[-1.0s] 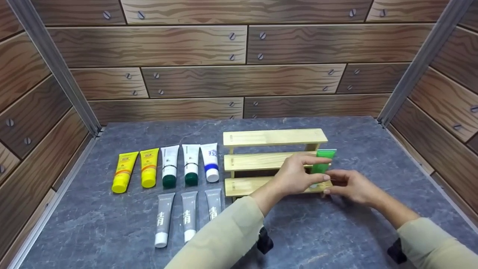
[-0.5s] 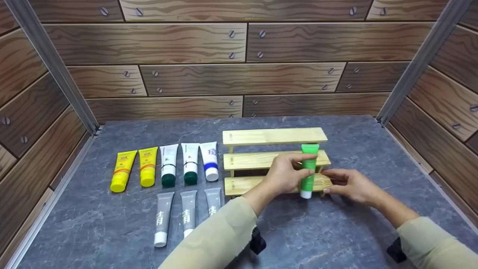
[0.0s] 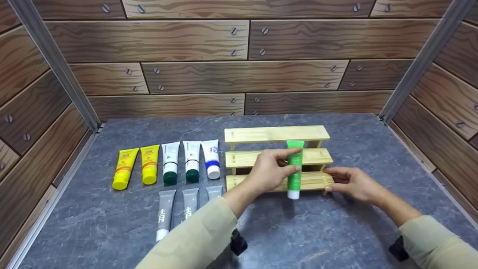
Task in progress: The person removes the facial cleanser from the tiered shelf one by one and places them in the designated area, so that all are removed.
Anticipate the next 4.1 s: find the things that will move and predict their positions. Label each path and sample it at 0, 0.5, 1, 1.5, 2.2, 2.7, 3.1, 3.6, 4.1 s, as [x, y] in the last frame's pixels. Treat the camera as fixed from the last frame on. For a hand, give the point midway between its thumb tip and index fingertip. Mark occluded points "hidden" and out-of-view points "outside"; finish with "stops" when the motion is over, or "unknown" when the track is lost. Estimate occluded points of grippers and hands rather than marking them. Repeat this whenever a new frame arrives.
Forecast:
green facial cleanser tube with white cap: [294, 169] [272, 169] [245, 169] [217, 166] [165, 172] [143, 187] [141, 195] [142, 206] [141, 212]
left hand: [306, 162] [285, 161] [257, 159] [229, 157] [179, 161] [158, 174] [157, 183] [158, 192] [159, 198]

